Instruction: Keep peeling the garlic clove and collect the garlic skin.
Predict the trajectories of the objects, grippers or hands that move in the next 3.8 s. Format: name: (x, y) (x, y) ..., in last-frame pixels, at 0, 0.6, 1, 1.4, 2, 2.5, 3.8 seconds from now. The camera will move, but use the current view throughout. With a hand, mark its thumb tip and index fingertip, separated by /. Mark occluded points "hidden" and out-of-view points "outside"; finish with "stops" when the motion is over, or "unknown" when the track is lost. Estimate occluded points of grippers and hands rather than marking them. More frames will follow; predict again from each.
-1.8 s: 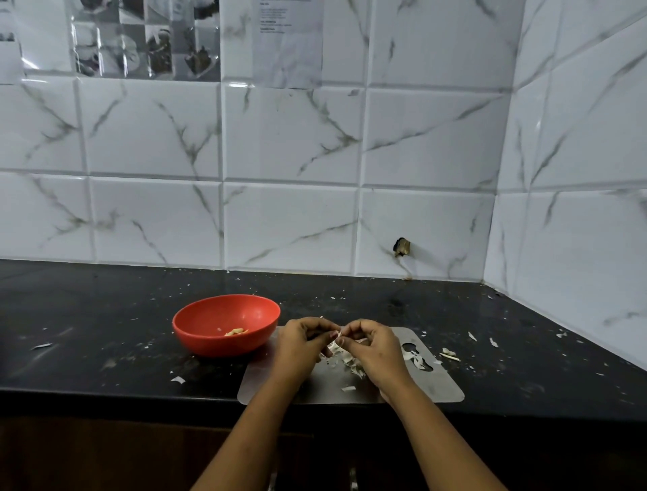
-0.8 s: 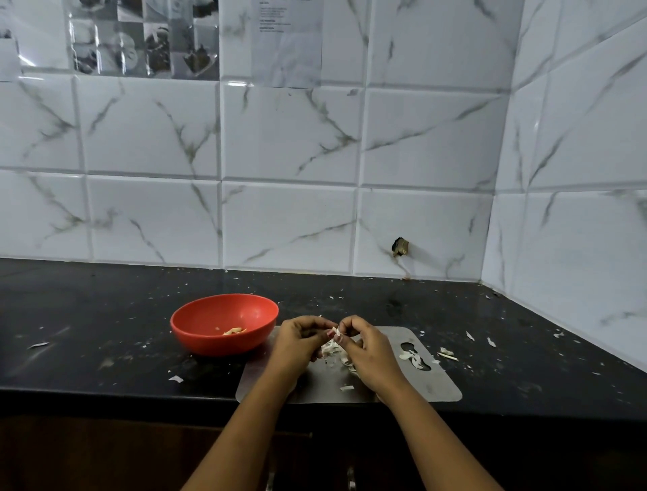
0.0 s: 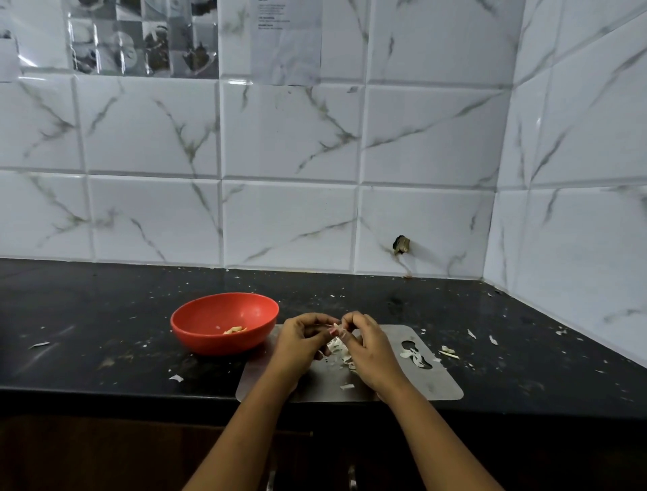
right hand: (335, 328)/(339, 333) (341, 335)/(344, 336) (356, 338)/(342, 337) (341, 328)/(338, 330) (342, 333)/(341, 339) (339, 329)/(335, 335) (333, 336)/(336, 335)

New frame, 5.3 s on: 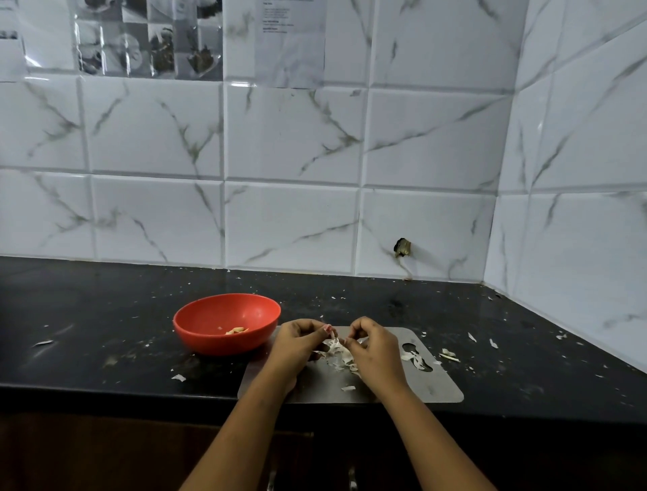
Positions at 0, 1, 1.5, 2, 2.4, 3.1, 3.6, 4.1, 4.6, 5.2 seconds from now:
right hand: (342, 337)/(346, 338) (340, 339)/(340, 352) (338, 336)/(330, 342) (336, 341)/(331, 341) (335, 337)/(334, 334) (332, 336)/(338, 341) (340, 341)/(344, 342) (339, 335)/(335, 335) (342, 341)/(345, 354) (342, 336)/(340, 332)

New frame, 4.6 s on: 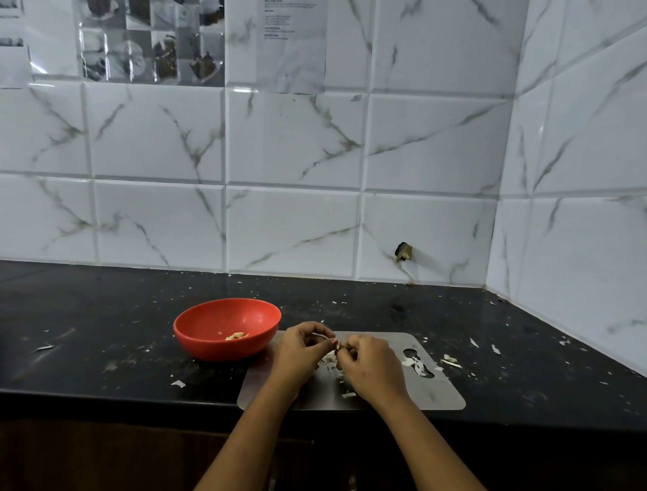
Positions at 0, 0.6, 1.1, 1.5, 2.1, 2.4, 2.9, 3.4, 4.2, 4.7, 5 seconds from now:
small garlic clove: (337, 343) (338, 339) (334, 335) (328, 333) (296, 321) (253, 310) hidden hidden hidden hidden hidden
pile of garlic skins: (332, 361) (332, 361) (332, 361) (332, 361) (332, 361) (332, 361) (332, 361) (338, 363) (351, 360) stops
left hand: (335, 342)/(335, 339) (338, 339)/(339, 338) (336, 334)/(335, 336) (330, 340)/(330, 336) (291, 325)/(306, 321) (252, 316)/(259, 301) (248, 322)/(250, 309) (324, 344)/(330, 331) (331, 347)/(344, 334) (324, 341)/(340, 331) (323, 352)/(342, 337)
right hand: (342, 347)/(346, 359) (342, 342)/(340, 338) (345, 339)/(339, 342) (352, 342)/(350, 346) (336, 344)/(324, 333) (337, 345)/(327, 336) (343, 345)/(334, 343) (360, 350)/(353, 340) (376, 353)/(349, 346) (378, 348)/(365, 346) (386, 352)/(364, 349)

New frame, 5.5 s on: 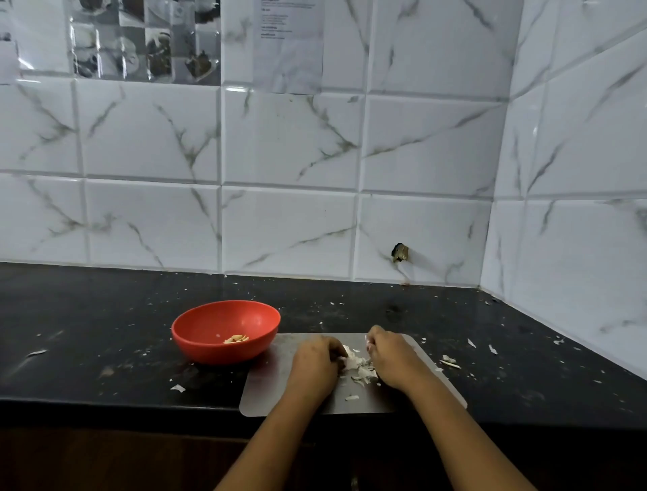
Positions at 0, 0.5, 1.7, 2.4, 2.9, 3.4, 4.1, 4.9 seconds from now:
small garlic clove: (368, 341) (367, 346) (330, 343) (335, 341) (336, 338) (335, 337) stops
pile of garlic skins: (357, 364) (344, 367) stops
left hand: (335, 359)/(344, 352) (323, 352)/(343, 340) (327, 340)/(325, 338) (334, 347)/(334, 340) (332, 346)/(337, 338) (330, 339)/(334, 337) (325, 350)/(326, 347) (330, 342)/(329, 341)
right hand: (371, 343)/(368, 347) (362, 348)/(364, 347) (333, 343)/(335, 332) (337, 341)/(332, 339) (338, 340)/(336, 341) (339, 340)/(334, 339) (340, 360)/(338, 358) (333, 347)/(330, 344)

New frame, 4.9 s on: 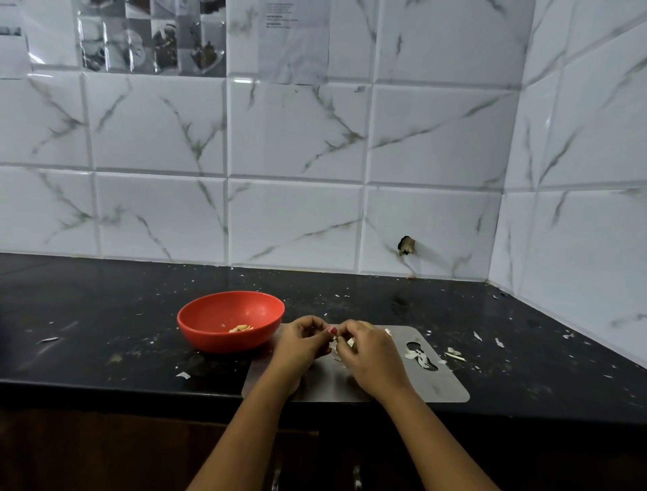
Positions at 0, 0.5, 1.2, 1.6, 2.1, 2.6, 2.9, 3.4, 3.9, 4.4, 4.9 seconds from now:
right hand: (337, 338)/(334, 334) (340, 334)/(337, 333) (352, 326)/(350, 327) (348, 331)/(344, 330) (337, 335)/(337, 332) (339, 332)/(340, 320) (339, 336)/(334, 328) (340, 334)/(339, 327) (340, 331)/(334, 328) (344, 332)/(359, 323) (341, 336)/(360, 323)

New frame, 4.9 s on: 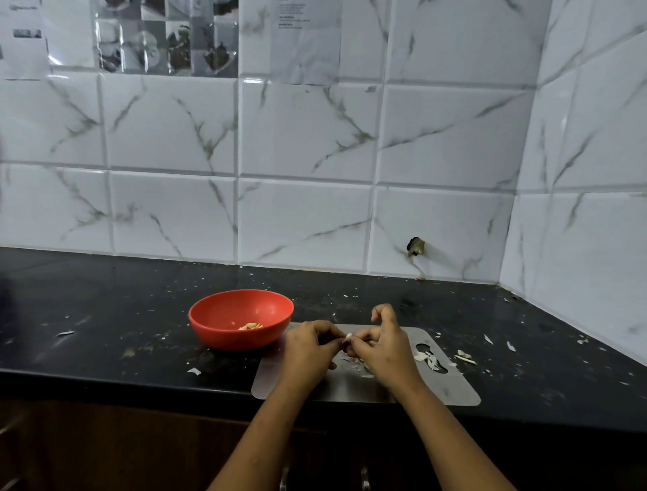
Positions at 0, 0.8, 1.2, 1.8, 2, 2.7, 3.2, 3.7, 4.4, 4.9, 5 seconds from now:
left hand: (345, 340)/(345, 338) (347, 343)/(349, 340) (347, 339)/(347, 334) (344, 332)/(346, 329) (344, 328)/(350, 342) (340, 331)/(350, 346) (338, 331)/(341, 341) (336, 342)/(336, 349) (328, 339)/(338, 346) (340, 333)/(339, 331) (340, 332)/(340, 330)
right hand: (350, 336)/(369, 324) (354, 341)/(372, 322) (352, 336)/(373, 321) (349, 336)/(349, 331) (346, 333)/(351, 333) (348, 336)/(338, 339) (347, 335)/(341, 347) (348, 342)/(341, 349) (344, 339)/(332, 337) (345, 334)/(343, 332) (345, 332)/(342, 331)

